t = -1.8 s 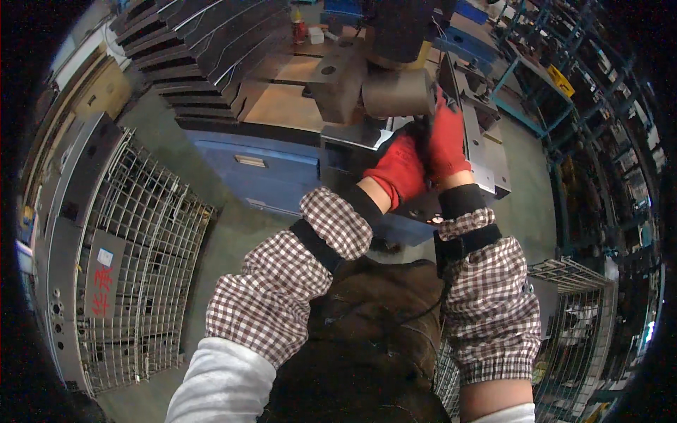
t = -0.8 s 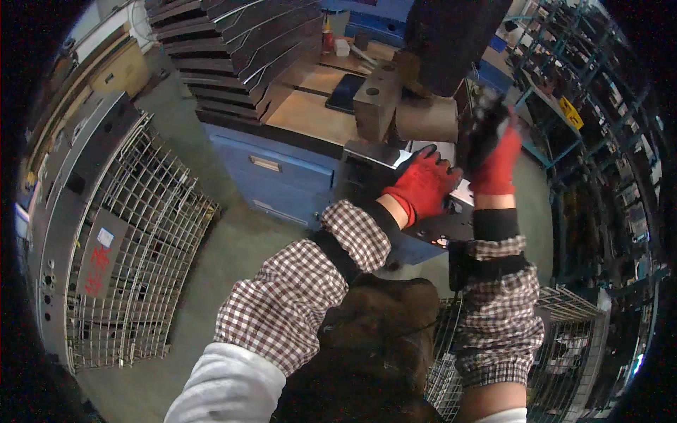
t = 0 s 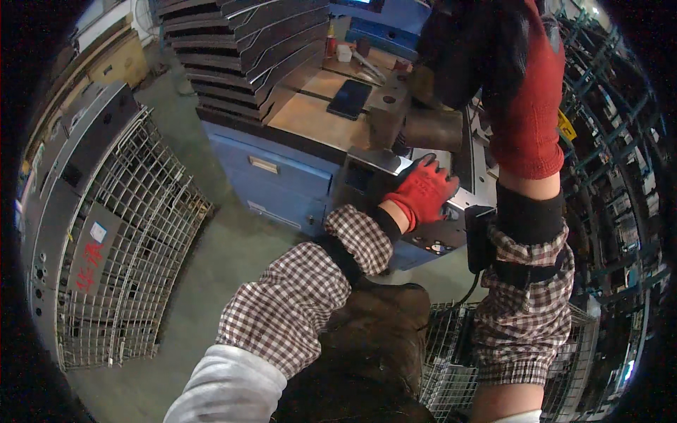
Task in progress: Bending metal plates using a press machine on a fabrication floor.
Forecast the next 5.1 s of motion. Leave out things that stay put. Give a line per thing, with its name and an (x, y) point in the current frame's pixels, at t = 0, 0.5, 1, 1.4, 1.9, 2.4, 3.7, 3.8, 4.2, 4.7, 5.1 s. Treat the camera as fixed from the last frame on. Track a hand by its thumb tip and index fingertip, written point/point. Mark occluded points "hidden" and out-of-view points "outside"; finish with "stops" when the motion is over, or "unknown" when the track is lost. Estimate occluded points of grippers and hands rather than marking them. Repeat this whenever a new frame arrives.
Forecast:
articulated tapping machine head with spindle and steel block: (440, 85) (445, 85) (442, 83) (449, 66) (535, 64) (556, 97) (533, 133) (533, 132) (531, 129) stops

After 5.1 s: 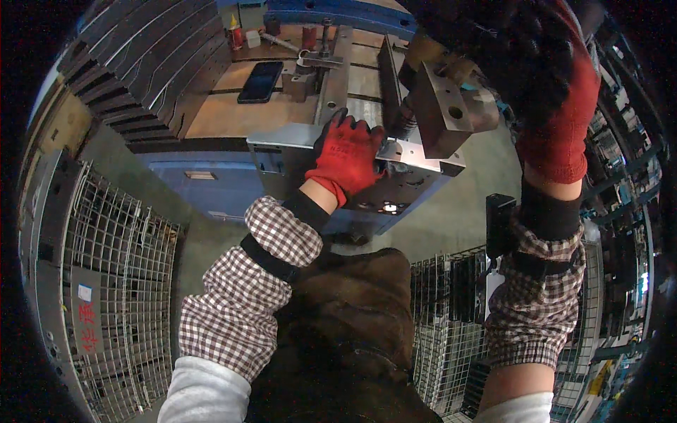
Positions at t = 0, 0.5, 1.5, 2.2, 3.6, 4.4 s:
articulated tapping machine head with spindle and steel block: (432, 53) (436, 58) (438, 58) (433, 62) (439, 67) (439, 67)
right hand: (500, 38)/outside (511, 39)/outside (530, 42)/(538, 3) (538, 45)/(539, 3) (425, 151)/(423, 140) (427, 155)/(424, 145)

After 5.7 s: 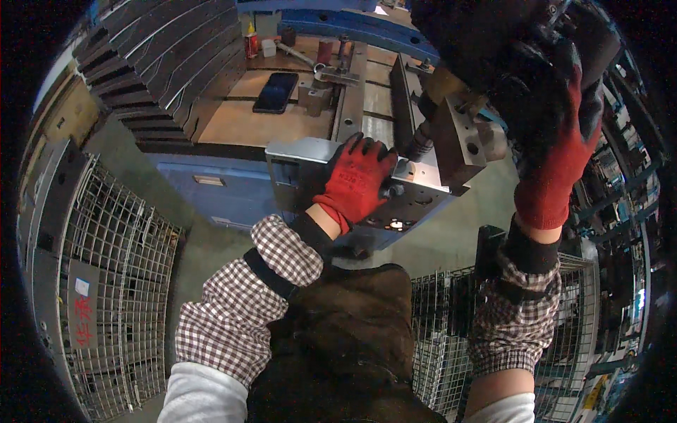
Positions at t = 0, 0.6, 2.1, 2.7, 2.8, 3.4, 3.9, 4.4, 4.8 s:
flanged steel plate with holes: (354, 192) (356, 192) (356, 196) (378, 117) (375, 115) (376, 118) (396, 114) (388, 116) (386, 115)
articulated tapping machine head with spindle and steel block: (450, 87) (450, 84) outside outside outside outside outside outside (520, 22)
left hand: (386, 193)/(393, 152) (386, 194)/(395, 151) (311, 179)/(286, 129) (280, 98)/(293, 99) (280, 93)/(292, 94) (284, 92)/(290, 93) (419, 182)/(433, 115) (411, 180)/(422, 116) (422, 179)/(433, 114)
right hand: (538, 87)/(556, 48) (546, 96)/(561, 56) (413, 229)/(417, 218) (448, 124)/(441, 140) (445, 119)/(438, 136) (450, 122)/(439, 132) (543, 70)/(552, 54) unknown

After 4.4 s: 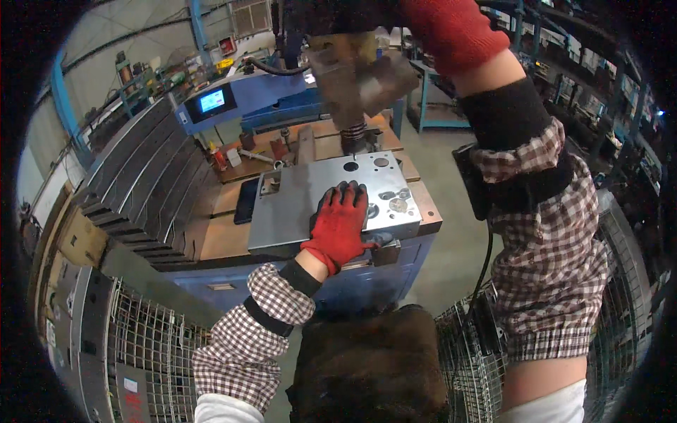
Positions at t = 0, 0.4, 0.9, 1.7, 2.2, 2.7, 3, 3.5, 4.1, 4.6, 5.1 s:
articulated tapping machine head with spindle and steel block: (345, 55) (385, 57) (395, 93) (405, 115) (400, 116) (399, 116) (401, 116) (399, 117) (406, 121) stops
left hand: (372, 244)/(359, 186) (382, 239)/(370, 178) (387, 239)/(372, 179) (392, 238)/(377, 178) (390, 236)/(376, 178) (392, 238)/(378, 180) (393, 238)/(380, 179) (394, 238)/(378, 179) (386, 240)/(377, 182) unknown
right hand: outside outside (427, 34)/(412, 4) (460, 50)/(449, 28) (451, 51)/(440, 29) (422, 75)/(419, 42) (426, 73)/(423, 41) (426, 69)/(422, 29) (426, 80)/(423, 53) (422, 78)/(423, 39) (425, 77)/(424, 47)

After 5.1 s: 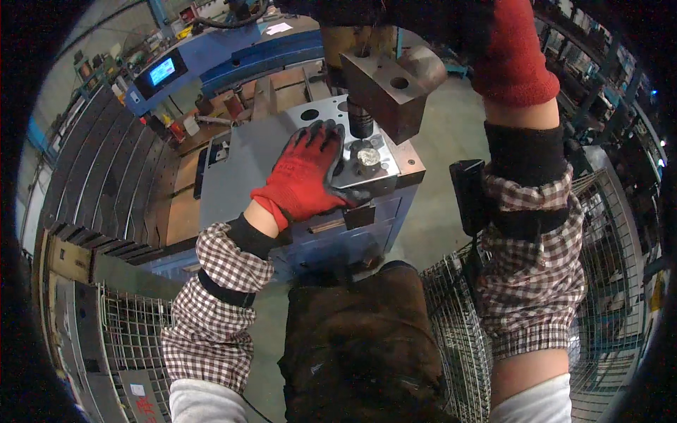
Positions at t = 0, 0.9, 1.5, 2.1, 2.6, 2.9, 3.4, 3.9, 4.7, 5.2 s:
articulated tapping machine head with spindle and steel block: (358, 49) (354, 51) (354, 51) (354, 51) (354, 51) (354, 51) (354, 51) (344, 50) (343, 48) (346, 30)
right hand: outside (377, 131)/(372, 124) (375, 126)/(373, 121) (380, 125)/(375, 123) (376, 128)/(374, 124) (376, 127)/(372, 122) (471, 35)/(452, 25) outside outside outside

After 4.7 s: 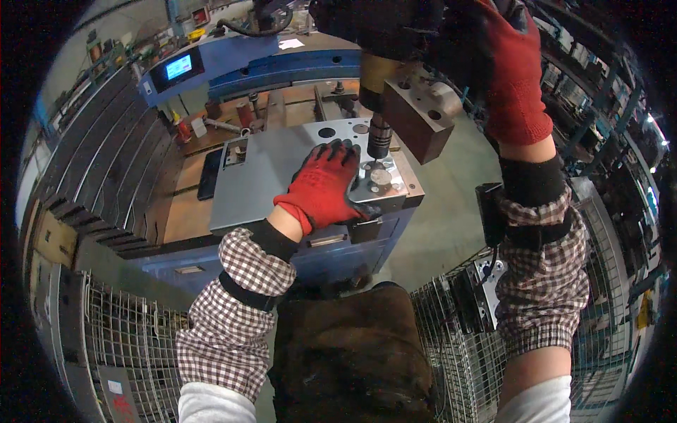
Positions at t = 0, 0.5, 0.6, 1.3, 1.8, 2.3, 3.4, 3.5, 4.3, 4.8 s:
articulated tapping machine head with spindle and steel block: (386, 78) (391, 63) (382, 60) (397, 65) (412, 80) (407, 96) (409, 103) (409, 103) (410, 107) (405, 102)
right hand: (460, 1)/outside (456, 3)/outside outside outside (566, 4)/outside (508, 15)/outside (504, 44)/outside (504, 44)/outside (516, 53)/(496, 17) (447, 139)/(449, 119)

